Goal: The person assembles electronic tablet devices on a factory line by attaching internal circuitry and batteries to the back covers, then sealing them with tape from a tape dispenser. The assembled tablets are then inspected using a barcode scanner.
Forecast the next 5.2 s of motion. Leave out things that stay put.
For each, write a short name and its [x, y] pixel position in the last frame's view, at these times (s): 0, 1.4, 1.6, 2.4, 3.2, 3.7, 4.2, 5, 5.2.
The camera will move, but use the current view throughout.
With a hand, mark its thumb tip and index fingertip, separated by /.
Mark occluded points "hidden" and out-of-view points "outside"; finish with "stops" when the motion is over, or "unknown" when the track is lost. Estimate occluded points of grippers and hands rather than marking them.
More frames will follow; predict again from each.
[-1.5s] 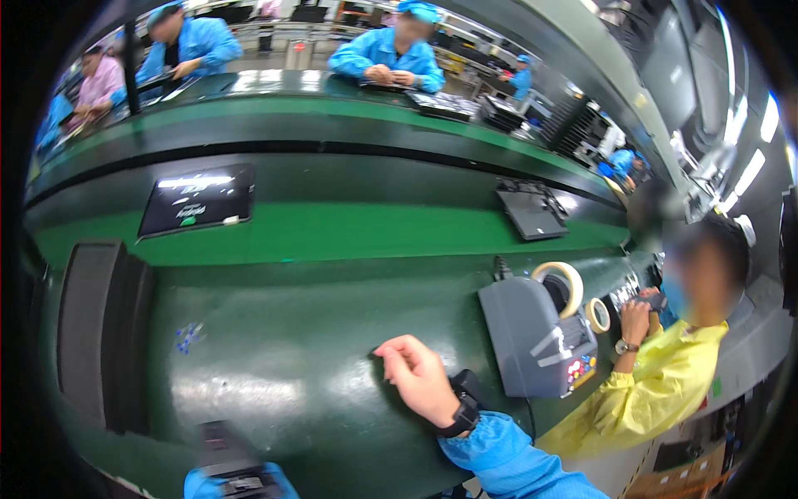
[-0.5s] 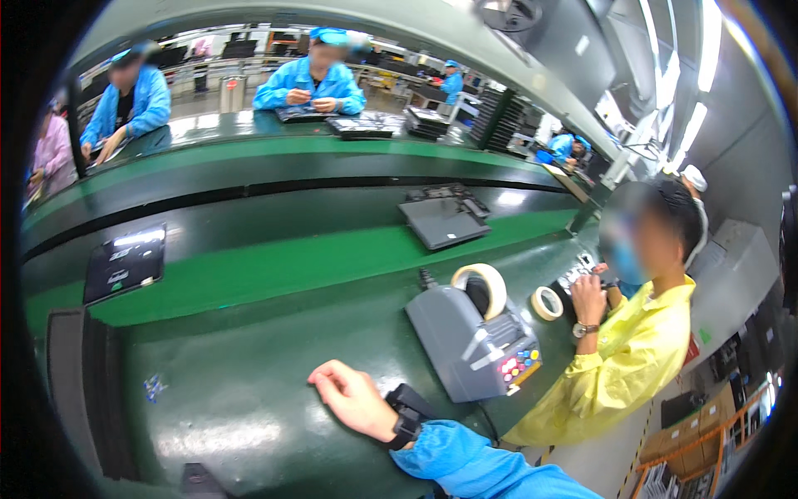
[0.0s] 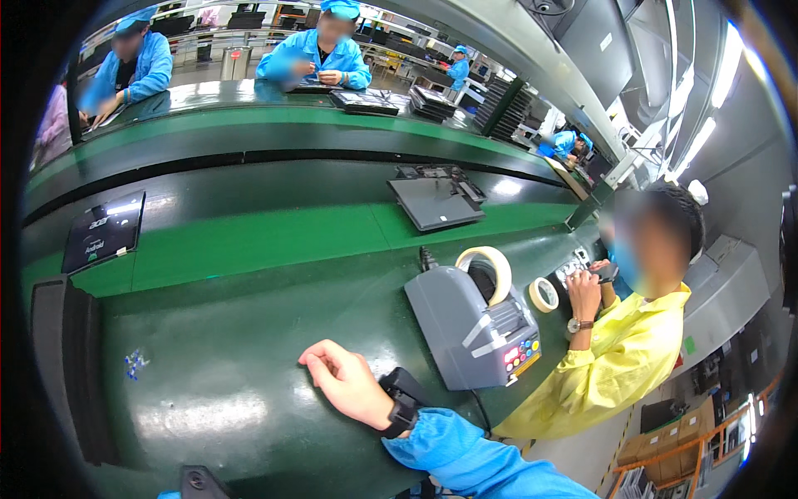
dark tablet screen panel with grey back: [435, 203] [435, 203] [435, 203] [435, 203] [435, 203] [435, 203] [445, 176] [440, 190] [448, 195]
tablet back cover with battery and circuitry: [443, 178] [443, 178] [443, 178] [443, 178] [443, 178] [443, 178] [440, 157] [413, 173] [409, 176]

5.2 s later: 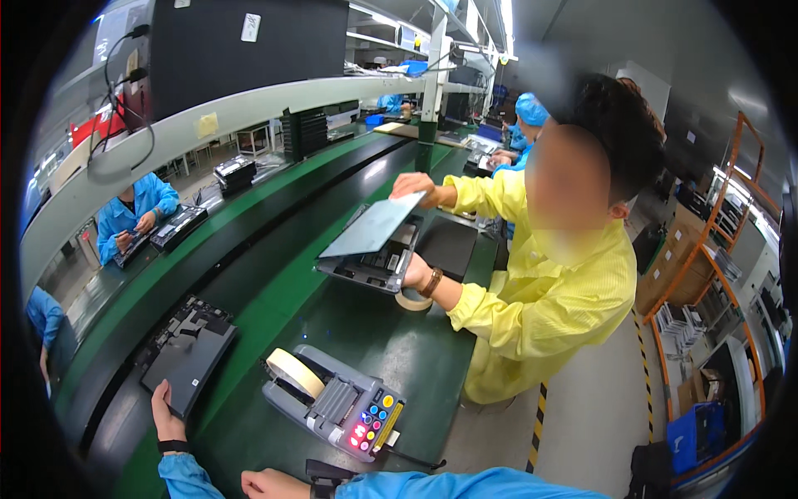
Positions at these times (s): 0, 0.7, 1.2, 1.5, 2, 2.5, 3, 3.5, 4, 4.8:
dark tablet screen panel with grey back: [190, 366] [176, 449] outside outside outside hidden outside outside outside outside
tablet back cover with battery and circuitry: [194, 324] [150, 395] [212, 456] [225, 467] [232, 480] [234, 457] stops
left hand: [160, 383]/[165, 382] [143, 481]/[146, 472] outside outside outside unknown
right hand: [245, 491]/[250, 493] [245, 492]/[249, 492] [284, 485]/[286, 471] [310, 472]/[306, 453] [309, 480]/[295, 472] outside outside outside outside [420, 324]/[418, 315]

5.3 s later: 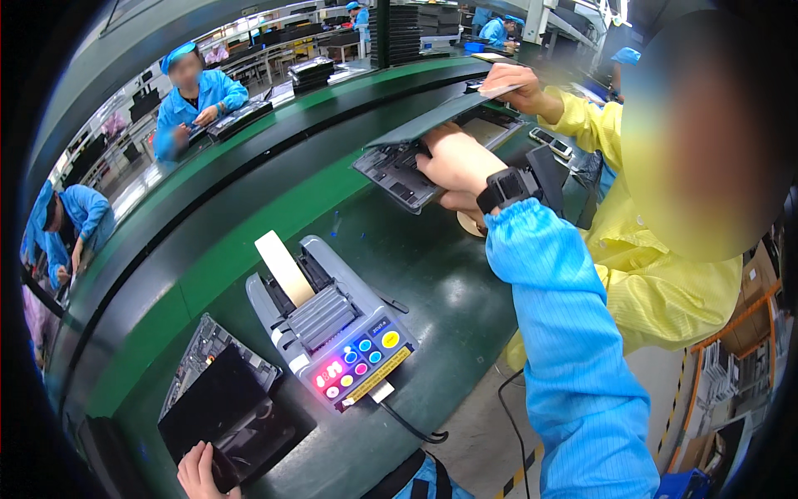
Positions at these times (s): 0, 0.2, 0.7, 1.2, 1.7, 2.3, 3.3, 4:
left hand: [228, 482]/[210, 447] [228, 483]/[210, 445] [228, 481]/[210, 445] [226, 481]/[209, 447] [226, 478]/[210, 445] [225, 476]/[210, 444] [199, 407]/[190, 362] [376, 138]/[382, 156]
right hand: [423, 158]/[421, 132] [417, 144]/[416, 125] [427, 136]/[425, 115] [411, 136]/[433, 115] [445, 119]/[446, 110] [447, 115]/[446, 112] [429, 188]/[405, 201] [458, 197]/[431, 192]

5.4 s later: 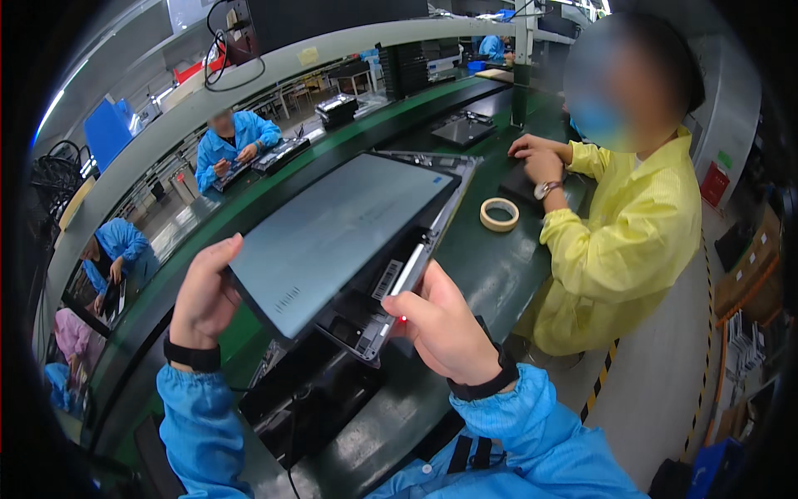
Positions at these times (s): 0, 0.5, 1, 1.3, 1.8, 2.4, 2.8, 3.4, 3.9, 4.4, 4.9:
lit tablet screen panel: [339, 240] [333, 248] [349, 355] [308, 406] [272, 400] [263, 408] [330, 262] [309, 308] [319, 337] [302, 343] [277, 334]
tablet back cover with battery and circuitry: [393, 268] [351, 321] [369, 231] [367, 321] [341, 363] [349, 365] [345, 357] [339, 367] [340, 377] [340, 364] [344, 363]
left hand: [236, 232]/[253, 240] [223, 246]/[240, 251] [252, 242]/[260, 251] [254, 258]/[265, 274] [239, 276]/[248, 299] [261, 258]/[262, 294] [238, 277]/[258, 280] [223, 324]/[239, 326] [236, 339]/[265, 334] [251, 359]/[260, 370] [215, 334]/[241, 328]
right hand: [387, 297]/[387, 269] [390, 337]/[370, 287] [433, 335]/[414, 308] [417, 357]/[381, 332] [370, 402]/[346, 378] [373, 400]/[353, 375] [374, 376]/[350, 344] [374, 345]/[352, 329] [391, 309]/[358, 304] [404, 299]/[366, 296] [404, 324]/[365, 313]

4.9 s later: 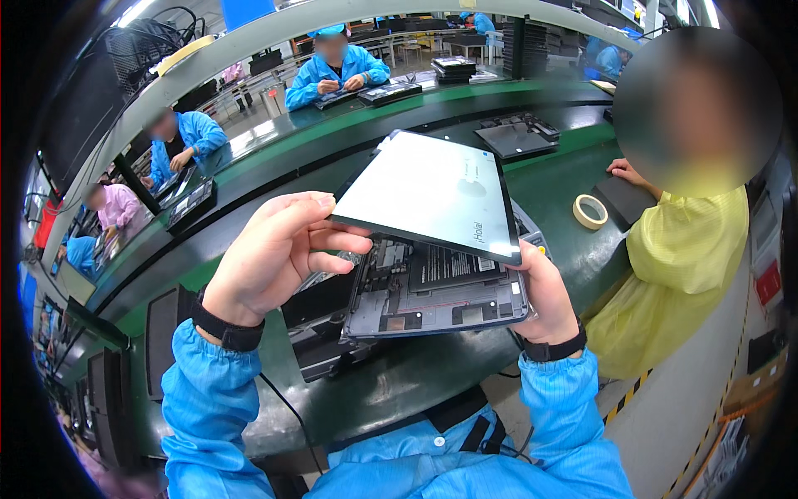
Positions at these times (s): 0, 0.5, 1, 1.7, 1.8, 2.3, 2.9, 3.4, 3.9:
lit tablet screen panel: [430, 193] [436, 204] [292, 231] [230, 254] [235, 258] [243, 272] [254, 231] [251, 246] [253, 258]
tablet back cover with battery and circuitry: [439, 277] [427, 289] [292, 302] [262, 297] stops
left hand: [324, 196]/[352, 203] [329, 205]/[354, 210] [206, 241]/[226, 241] [184, 273]/[193, 273] [187, 274]/[196, 275] [198, 273]/[207, 277] [190, 284]/[200, 274] [226, 303]/[222, 292] [229, 302]/[226, 287]
right hand: [511, 256]/[477, 234] [485, 267]/[470, 247] [302, 305]/[300, 278] [248, 322]/[257, 299] [246, 327]/[247, 314] [280, 214]/[296, 202] [288, 209]/[301, 220] [280, 214]/[297, 226] [280, 221]/[298, 234]

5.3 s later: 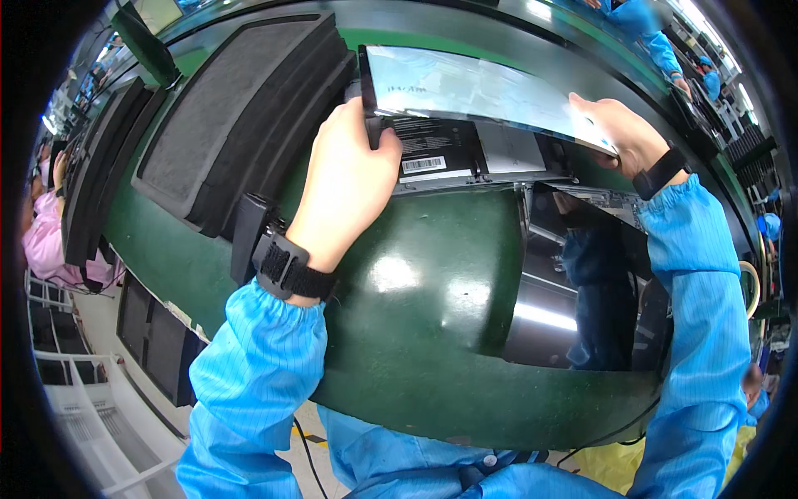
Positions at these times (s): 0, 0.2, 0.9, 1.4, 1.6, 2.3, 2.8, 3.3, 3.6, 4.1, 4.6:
lit tablet screen panel: [486, 94] [475, 77] [424, 47] [353, 98] [334, 76] [352, 31] [400, 16] [402, 27] [408, 34] [411, 36] outside
left hand: [385, 138]/[382, 113] [437, 116]/[436, 117] [410, 24]/[431, 36] [319, 32]/[359, 20] [341, 15]/[334, 13] outside outside/[263, 9] [392, 77]/[398, 77] [406, 65]/[404, 58] [312, 38]/[363, 43] [428, 34]/[398, 26]
right hand: [567, 95]/[574, 127] [565, 89]/[568, 118] [570, 85]/[574, 107] [584, 84]/[577, 99] [579, 85]/[570, 100] outside/[452, 4] [449, 24]/[424, 27] [476, 35]/[446, 45] [487, 38]/[458, 53] [495, 11]/[480, 35] outside

